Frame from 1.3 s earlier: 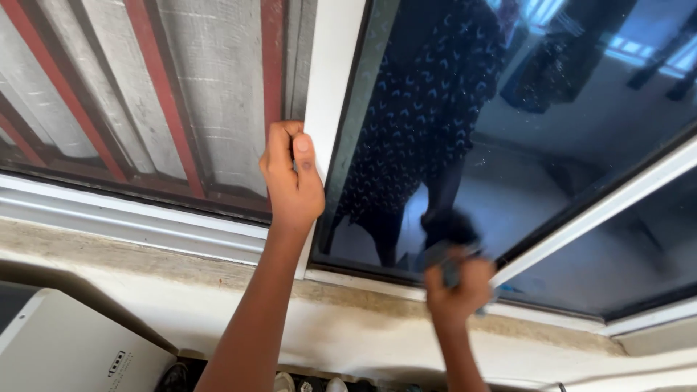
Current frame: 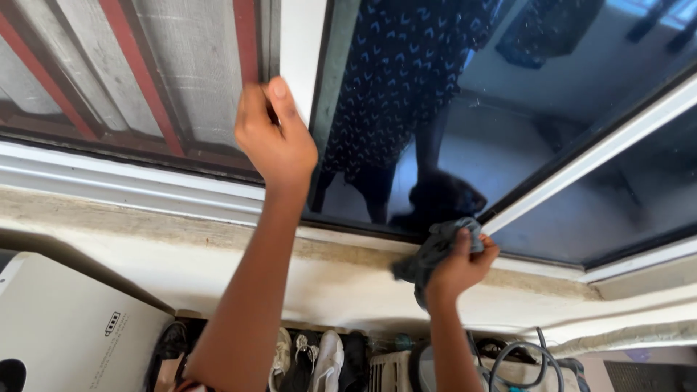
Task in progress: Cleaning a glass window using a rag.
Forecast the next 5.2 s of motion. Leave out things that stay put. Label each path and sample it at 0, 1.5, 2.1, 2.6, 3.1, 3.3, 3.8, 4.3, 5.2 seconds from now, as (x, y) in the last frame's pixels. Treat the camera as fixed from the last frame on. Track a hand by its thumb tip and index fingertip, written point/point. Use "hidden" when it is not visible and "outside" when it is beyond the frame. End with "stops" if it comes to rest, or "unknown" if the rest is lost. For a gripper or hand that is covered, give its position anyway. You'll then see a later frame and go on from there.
dark grey cloth rag: (439, 257) (389, 319) (406, 339) (412, 350) (415, 332) (391, 349) (388, 332) (368, 313) (406, 327)
left hand: (279, 82)/(281, 112) (359, 272)/(375, 268) (394, 297)/(394, 288) (378, 295)/(384, 271) (317, 297)/(366, 287) (326, 276)/(370, 282) (350, 302)/(350, 277) (306, 267)/(306, 254) (379, 300)/(387, 309)
right hand: (462, 233)/(468, 236) (414, 298)/(420, 261) (454, 310)/(448, 313) (488, 315)/(501, 306) (557, 279)/(510, 265) (492, 279)/(445, 263) (457, 299)/(451, 278) (415, 336)/(423, 311) (450, 268)/(453, 267)

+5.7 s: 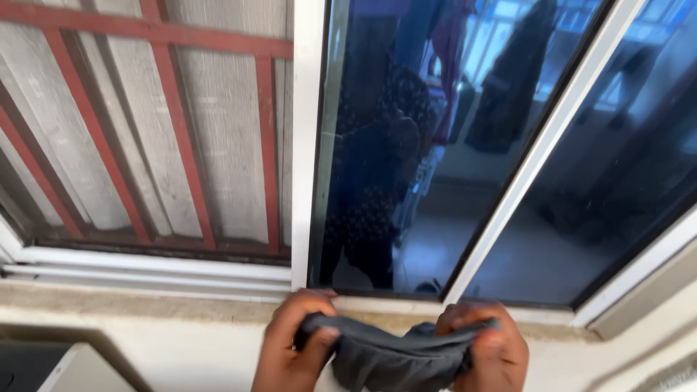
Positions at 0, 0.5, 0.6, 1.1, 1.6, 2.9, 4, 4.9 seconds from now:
dark grey cloth rag: (397, 355) (349, 313) (364, 309) (663, 16) (383, 279) (412, 276) outside hidden
right hand: (484, 322)/(458, 316) (359, 296)/(358, 295) (373, 296)/(368, 303) (598, 57)/(609, 63) (402, 280)/(394, 267) (417, 252)/(405, 249) outside unknown

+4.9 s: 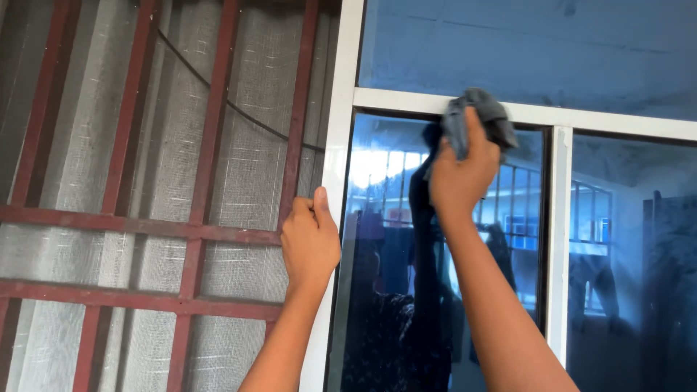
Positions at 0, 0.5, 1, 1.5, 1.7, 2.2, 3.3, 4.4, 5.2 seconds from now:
dark grey cloth rag: (477, 122) (367, 191) outside (600, 209) (545, 170) (458, 219) (491, 333) outside outside
left hand: (322, 189)/(319, 210) (319, 202)/(318, 221) (324, 213)/(327, 232) (360, 220)/(330, 234) (360, 220)/(329, 233) (357, 221)/(328, 235) (312, 369)/(300, 380) (312, 387)/outside (307, 391)/outside
right hand: (447, 143)/(471, 110) (372, 213)/(358, 180) outside (601, 221)/(606, 196) (548, 164)/(562, 141) (469, 233)/(459, 219) (484, 359)/(489, 332) outside outside

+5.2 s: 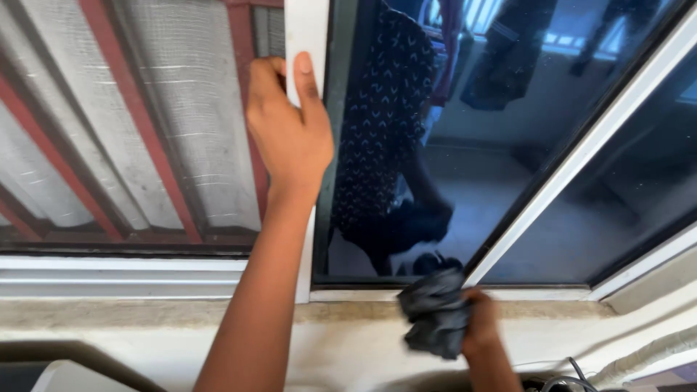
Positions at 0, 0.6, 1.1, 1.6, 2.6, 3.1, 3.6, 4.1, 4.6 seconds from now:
dark grey cloth rag: (438, 313) (390, 313) outside (637, 113) outside outside outside (482, 22) outside
left hand: (304, 58)/(294, 74) (317, 52)/(303, 68) (307, 65)/(292, 75) (294, 54)/(281, 70) (272, 62)/(270, 81) (274, 60)/(275, 79) (274, 50)/(274, 71) (264, 49)/(260, 64) outside
right hand: (463, 293)/(446, 287) (399, 297)/(387, 285) outside (665, 118)/(650, 91) outside (445, 208)/(436, 207) unknown

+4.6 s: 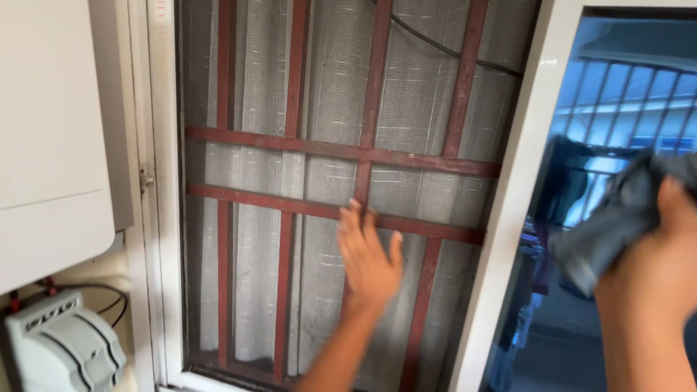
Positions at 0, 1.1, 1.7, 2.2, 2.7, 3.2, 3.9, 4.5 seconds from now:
dark grey cloth rag: (621, 223) (409, 369) (469, 257) (560, 110) outside (546, 181) (490, 273) (462, 318)
left hand: (398, 233)/(369, 211) (371, 193)/(350, 156) (455, 224)/(468, 226) (575, 53)/(559, 58) outside (557, 193)/(554, 165) (502, 288)/(502, 269) (480, 321)/(478, 305)
right hand: (654, 188)/(649, 175) (413, 349)/(401, 328) (500, 226)/(493, 166) (675, 43)/outside outside outside (512, 110)/(552, 73) unknown

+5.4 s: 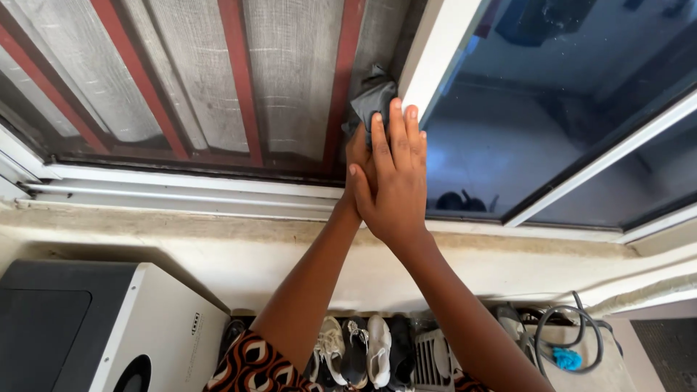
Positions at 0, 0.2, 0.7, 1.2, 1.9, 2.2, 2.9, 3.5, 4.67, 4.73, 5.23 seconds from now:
dark grey cloth rag: (372, 103) (370, 107) (347, 203) (349, 213) hidden hidden hidden hidden hidden hidden hidden
left hand: (396, 134)/(394, 127) (386, 128)/(391, 126) (355, 207)/(356, 201) (337, 182)/(353, 183) unknown
right hand: (358, 166)/(379, 114) (364, 168)/(379, 121) (380, 153)/(394, 111) (418, 133)/(418, 104) unknown

